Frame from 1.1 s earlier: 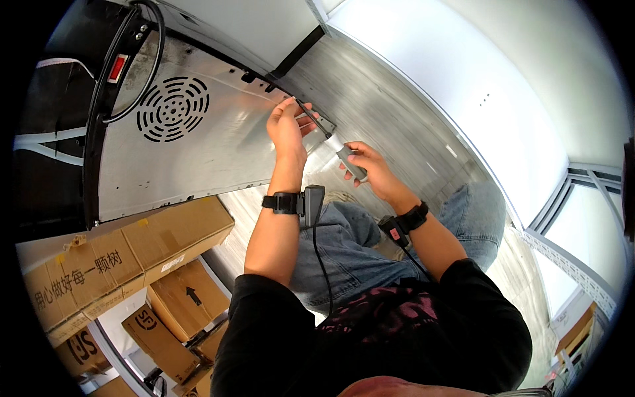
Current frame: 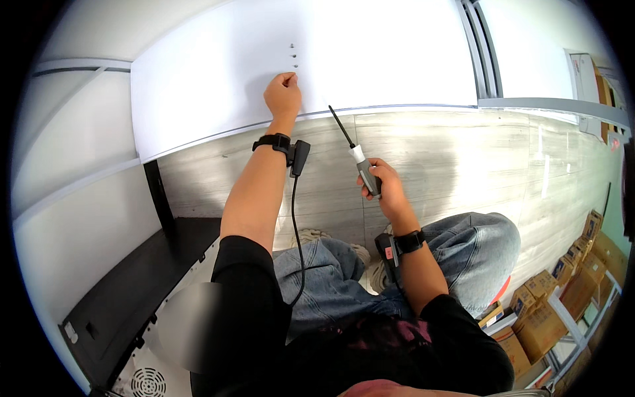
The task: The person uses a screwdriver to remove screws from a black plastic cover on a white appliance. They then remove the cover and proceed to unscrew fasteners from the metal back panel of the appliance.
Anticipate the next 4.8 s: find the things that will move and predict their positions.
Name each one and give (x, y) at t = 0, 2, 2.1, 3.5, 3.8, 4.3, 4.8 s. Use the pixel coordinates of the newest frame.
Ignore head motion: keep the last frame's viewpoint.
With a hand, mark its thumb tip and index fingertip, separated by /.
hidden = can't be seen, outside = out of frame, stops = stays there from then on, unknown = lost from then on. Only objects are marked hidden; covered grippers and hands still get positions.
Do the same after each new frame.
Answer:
gray-handled screwdriver: (359, 157) (255, 269) (254, 269) (254, 264) (254, 260) stops
left hand: (293, 77)/(293, 76) (207, 264)/(208, 257) (207, 264)/(208, 257) (207, 255)/(208, 253) stops
right hand: (374, 167)/(362, 164) (259, 265)/(259, 268) (259, 264)/(259, 267) (258, 269)/(264, 264) (265, 275)/(265, 260) (263, 271)/(261, 257) (263, 268)/(261, 253)

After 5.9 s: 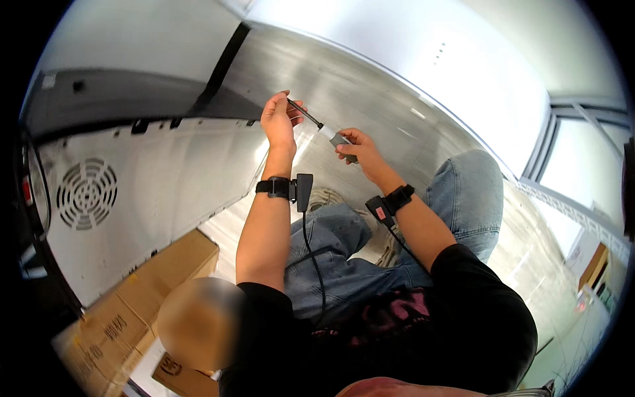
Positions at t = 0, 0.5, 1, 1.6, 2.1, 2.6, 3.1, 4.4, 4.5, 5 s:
gray-handled screwdriver: (330, 135) (418, 131) (438, 144) (434, 141) (352, 132) (303, 152) (300, 150) (302, 148) (303, 148) (304, 153)
small metal screw: (286, 96) (412, 81) (430, 68) stops
left hand: (283, 96)/(289, 92) (406, 75)/(408, 76) (421, 67)/(420, 66) (416, 70)/(416, 66) (323, 103)/(332, 98) (267, 129)/(272, 125) (266, 127)/(269, 123) (270, 126)/(269, 124) (272, 126)/(269, 125) (276, 126)/(271, 124)
right hand: (339, 145)/(337, 138) (423, 142)/(420, 137) (441, 155)/(437, 153) (437, 152)/(434, 149) (361, 137)/(358, 136) (312, 156)/(310, 156) (310, 152)/(307, 155) (308, 154)/(308, 151) (308, 154)/(309, 151) (304, 170)/(311, 157)

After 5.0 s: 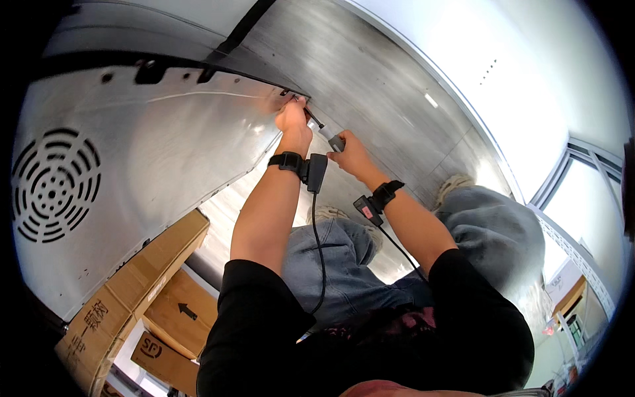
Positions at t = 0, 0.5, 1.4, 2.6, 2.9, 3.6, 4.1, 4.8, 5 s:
gray-handled screwdriver: (329, 136) (325, 135) (325, 132) (328, 134) (330, 132) (328, 134) (326, 136) (336, 135) (359, 128)
small metal screw: (296, 98) (296, 97) (296, 97) (295, 97) (295, 97) (293, 97) (293, 97) (304, 95) (338, 82)
left hand: (303, 99)/(297, 97) (298, 98)/(294, 98) (298, 96)/(295, 98) (295, 97)/(295, 96) (291, 96)/(295, 96) (287, 98)/(294, 96) (287, 99)/(294, 96) (298, 96)/(303, 92) (327, 82)/(333, 77)
right hand: (327, 154)/(336, 141) (329, 158)/(329, 143) (331, 146)/(331, 136) (337, 144)/(332, 139) (333, 149)/(334, 139) (331, 153)/(331, 139) (328, 153)/(330, 143) (346, 140)/(337, 139) (371, 134)/(357, 135)

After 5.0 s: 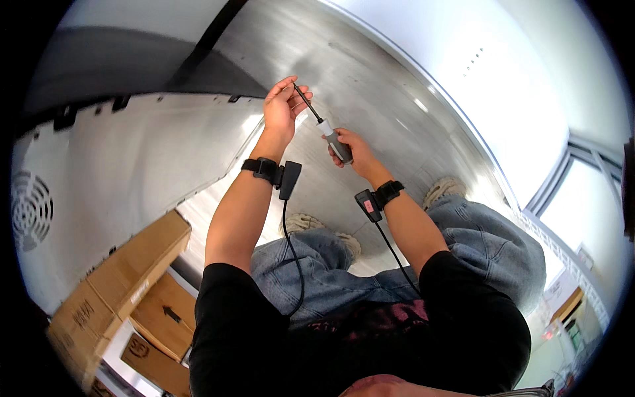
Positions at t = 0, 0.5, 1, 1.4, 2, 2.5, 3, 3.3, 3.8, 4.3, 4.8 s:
gray-handled screwdriver: (327, 131) (408, 139) (417, 145) (413, 140) (326, 133) (318, 136) stops
small metal screw: (294, 82) (436, 68) (474, 76) (493, 97) stops
left hand: (289, 83)/(296, 77) (409, 68)/(409, 68) (448, 79)/(447, 75) (436, 79)/(434, 74) (291, 96)/(302, 93) (284, 102)/(289, 98) stops
right hand: (340, 136)/(326, 138) (416, 149)/(399, 143) (423, 158)/(409, 149) (420, 151)/(406, 144) (336, 140)/(332, 138) (332, 144)/(327, 144) (337, 140)/(328, 148) (330, 143)/(327, 144) (329, 142)/(329, 139) (321, 152)/(333, 132) (321, 153)/(329, 135)

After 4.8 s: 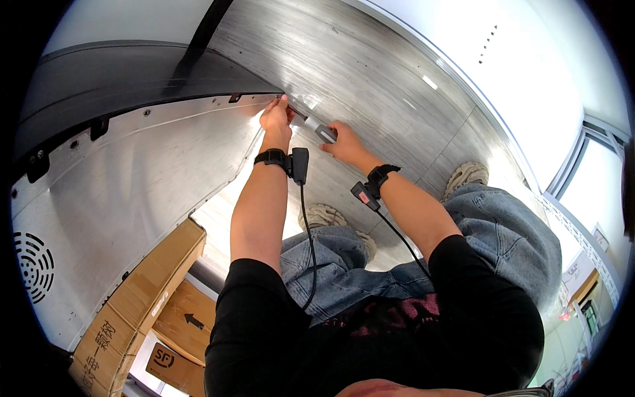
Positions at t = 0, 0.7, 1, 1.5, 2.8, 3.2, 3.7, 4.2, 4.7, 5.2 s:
gray-handled screwdriver: (315, 125) (315, 124) (315, 125) (316, 125) (427, 121) (444, 137) (438, 134) (362, 96) (193, 267) (139, 363)
small metal screw: (281, 97) (280, 97) (280, 97) (279, 96) (433, 67) (472, 60) (473, 64) (481, 94) (488, 125) (488, 125)
left hand: (283, 98)/(282, 98) (284, 97)/(283, 96) (280, 98)/(282, 96) (276, 97)/(283, 95) (418, 57)/(420, 59) (453, 55)/(451, 55) (458, 62)/(456, 57) (323, 30)/(339, 29) (119, 263)/(128, 251) (96, 338)/(92, 327)
right hand: (320, 144)/(327, 125) (319, 143)/(324, 129) (326, 142)/(329, 122) (320, 142)/(322, 132) (428, 131)/(425, 127) (446, 147)/(442, 141) (440, 143)/(435, 138) (372, 112)/(365, 105) (225, 286)/(206, 264) (171, 385)/(142, 361)

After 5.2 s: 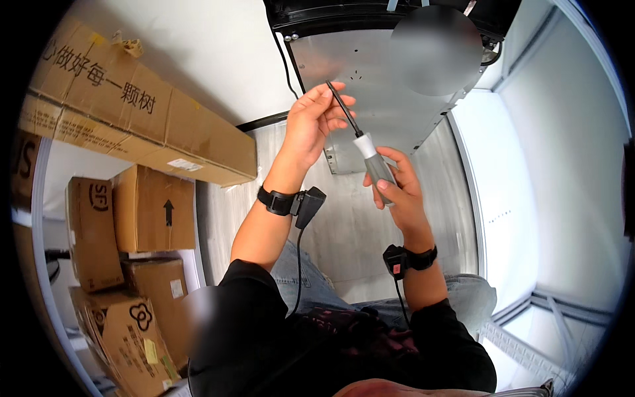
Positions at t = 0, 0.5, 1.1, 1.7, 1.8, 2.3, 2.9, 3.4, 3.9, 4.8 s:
gray-handled screwdriver: (367, 149) (343, 164) (339, 162) (338, 162) (338, 161) (328, 166) (329, 167) (326, 168) (324, 170) (337, 165)
small metal screw: (303, 67) (303, 67) (303, 67) (303, 67) (303, 67) (308, 94) (310, 96) stops
left hand: (324, 90)/(341, 89) (316, 104)/(335, 97) (316, 94)/(336, 89) (316, 94)/(336, 89) (315, 93)/(335, 89) (323, 96)/(338, 91) (326, 97)/(339, 97) stops
right hand: (378, 184)/(378, 152) (355, 203)/(353, 177) (355, 195)/(350, 172) (358, 193)/(347, 173) (354, 194)/(350, 172) (335, 207)/(341, 177) (321, 204)/(327, 178) (318, 208)/(322, 181) (319, 213)/(319, 185) (322, 214)/(331, 186)

